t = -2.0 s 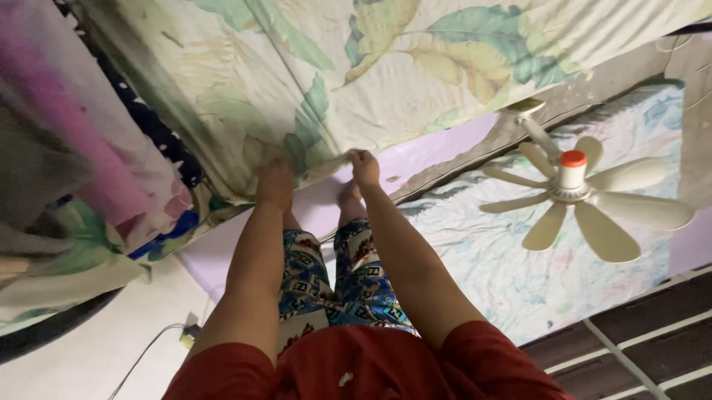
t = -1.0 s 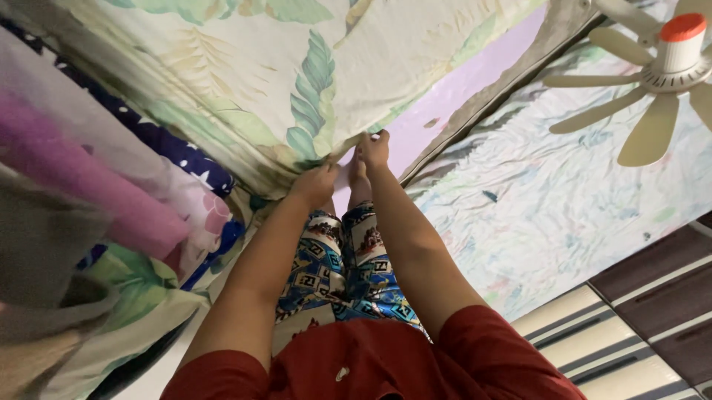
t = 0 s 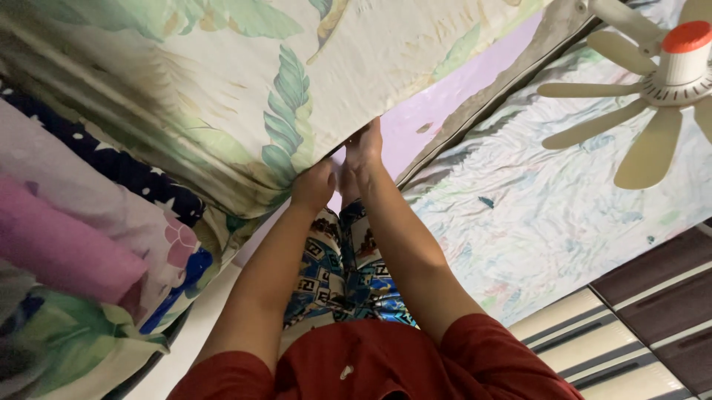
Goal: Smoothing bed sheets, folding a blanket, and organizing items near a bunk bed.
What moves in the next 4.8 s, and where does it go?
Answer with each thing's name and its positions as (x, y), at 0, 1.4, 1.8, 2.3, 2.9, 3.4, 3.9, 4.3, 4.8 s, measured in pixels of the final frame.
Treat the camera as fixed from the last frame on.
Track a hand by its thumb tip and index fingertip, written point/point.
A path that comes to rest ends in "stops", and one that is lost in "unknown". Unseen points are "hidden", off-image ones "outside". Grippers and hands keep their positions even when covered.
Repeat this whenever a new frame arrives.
leaf-print bed sheet: (278, 78) (95, 187) (73, 158) (165, 24) hidden hidden hidden hidden hidden
left hand: (334, 176)/(330, 170) (290, 225)/(291, 204) (300, 196)/(293, 171) (298, 222)/(295, 201) (369, 142)/(377, 103) (433, 97)/(439, 53) (466, 66)/(464, 20) (468, 67)/(459, 22) (462, 72)/(467, 19)
right hand: (373, 110)/(354, 104) (336, 160)/(336, 158) (329, 145)/(332, 147) (339, 147)/(339, 147) (444, 88)/(438, 86) (472, 47)/(468, 55) outside/(526, 4) outside (520, 20)/(517, 25)

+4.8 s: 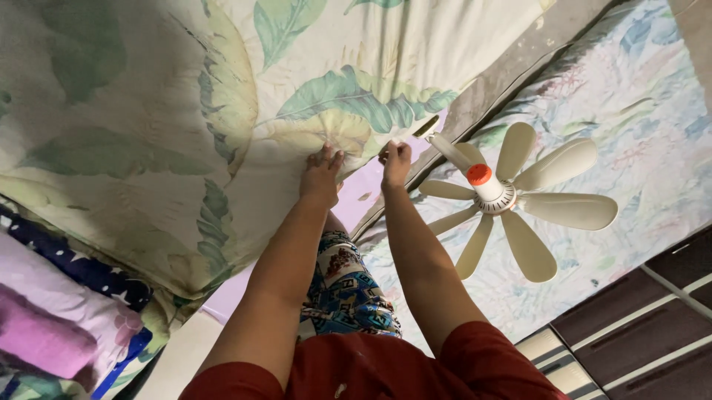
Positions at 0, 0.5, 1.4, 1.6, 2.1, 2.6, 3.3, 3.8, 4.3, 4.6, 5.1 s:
leaf-print bed sheet: (222, 117) (126, 150) (96, 294) (111, 297) (96, 312) (54, 320) stops
left hand: (342, 186)/(341, 150) (332, 198)/(336, 154) (231, 261)/(249, 240) (224, 265)/(241, 238) (253, 259)/(263, 237) (292, 264)/(302, 247) (309, 284)/(312, 269) (308, 304)/(308, 292) (225, 336)/(224, 328) (188, 339)/(186, 327) (162, 333)/(164, 320)
right hand: (390, 143)/(391, 145) (369, 143)/(354, 137) (305, 206)/(289, 209) (306, 210)/(282, 208) (296, 217)/(303, 219) (398, 186)/(398, 170) (454, 217)/(445, 203) (384, 207)/(380, 201) (290, 250)/(291, 234) (241, 268)/(240, 254) (256, 281)/(264, 270)

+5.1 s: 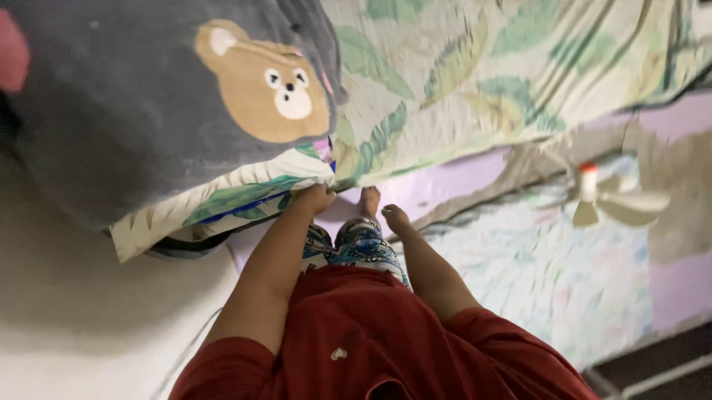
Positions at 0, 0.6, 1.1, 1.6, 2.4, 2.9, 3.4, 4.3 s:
leaf-print bed sheet: (478, 78) (478, 78) (398, 110) (373, 119) (386, 95) (387, 96) (381, 96) (397, 94)
left hand: (336, 195)/(326, 192) (336, 199)/(334, 187) (336, 202)/(340, 195) (328, 196)/(335, 185) (341, 194)/(348, 186) (338, 188)/(342, 184) (336, 195)/(347, 184) (350, 195)/(353, 172)
right hand: (381, 210)/(384, 207) (356, 233)/(360, 231) (359, 210)/(360, 211) (359, 180)/(360, 175) (349, 176)/(350, 171) (356, 180)/(358, 174) (356, 200)/(353, 202) (390, 159)/(377, 146)

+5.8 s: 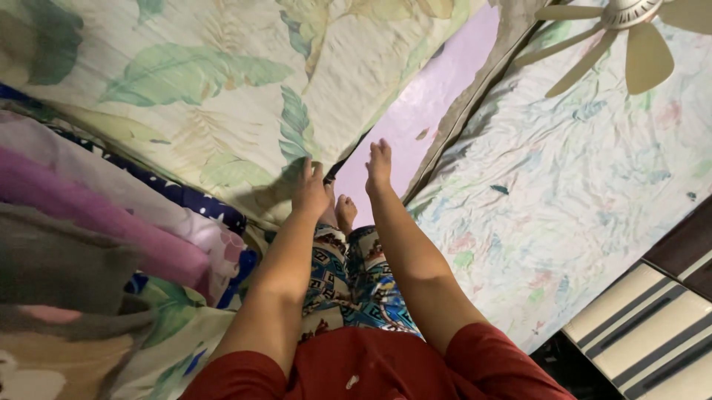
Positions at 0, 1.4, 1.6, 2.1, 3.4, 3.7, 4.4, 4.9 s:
leaf-print bed sheet: (234, 83) (252, 42) (253, 44) (254, 31) (267, 5) (256, 3) outside outside
left hand: (331, 181)/(321, 164) (352, 115)/(349, 72) (345, 114)/(344, 88) (349, 114)/(346, 83) (382, 54)/(385, 7) (377, 65)/(389, 21) (381, 54)/(385, 22) (372, 53)/(378, 31)
right hand: (373, 144)/(380, 138) (442, 62)/(476, 57) (356, 49)/(367, 13) (408, 24)/(439, 1) (400, 8)/outside (449, 44)/(475, 40) outside outside

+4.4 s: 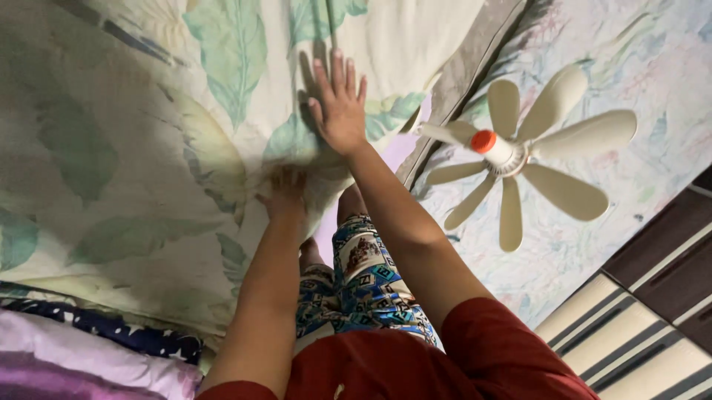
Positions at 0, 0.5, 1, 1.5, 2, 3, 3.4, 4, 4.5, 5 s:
leaf-print bed sheet: (200, 144) (214, 118) (235, 121) (222, 114) (237, 113) (243, 105) (248, 98) (249, 97) (239, 98) (242, 105)
left hand: (302, 202)/(304, 169) (294, 199)/(300, 173) (359, 115)/(352, 95) (375, 87)/(381, 58) (374, 90)/(373, 65) (375, 92)/(377, 61) (374, 95)/(376, 60) (383, 85)/(381, 60) (375, 90)/(379, 56) (384, 99)/(382, 59)
right hand: (312, 100)/(319, 61) (451, 40)/(453, 31) (467, 39)/(468, 52) (441, 52)/(438, 46) (448, 66)/(446, 67) (469, 23)/(465, 24) outside outside outside outside

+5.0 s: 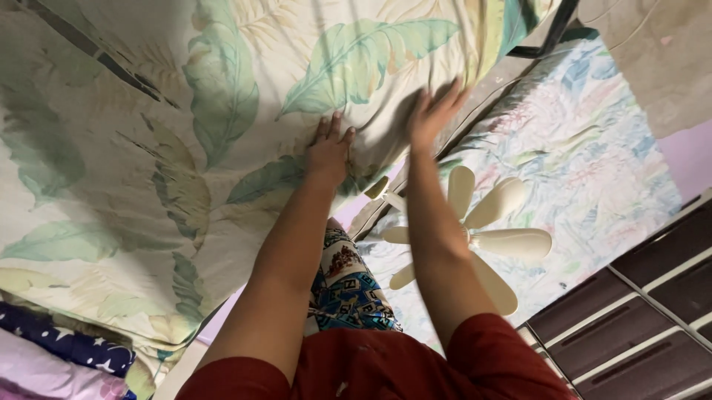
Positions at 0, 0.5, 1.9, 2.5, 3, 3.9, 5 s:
leaf-print bed sheet: (211, 144) (179, 160) (168, 214) (166, 217) (161, 220) (174, 256) (169, 273)
left hand: (349, 164)/(353, 128) (265, 217)/(255, 196) (259, 243)/(249, 210) (258, 267)/(257, 238) (255, 286)/(258, 258) (221, 323)/(215, 304) (184, 329)/(185, 328)
right hand: (425, 90)/(460, 77) (313, 182)/(318, 162) (251, 205)/(246, 198) (274, 237)/(272, 225) (283, 264)/(284, 244) (271, 292)/(270, 281) (246, 274)/(242, 270)

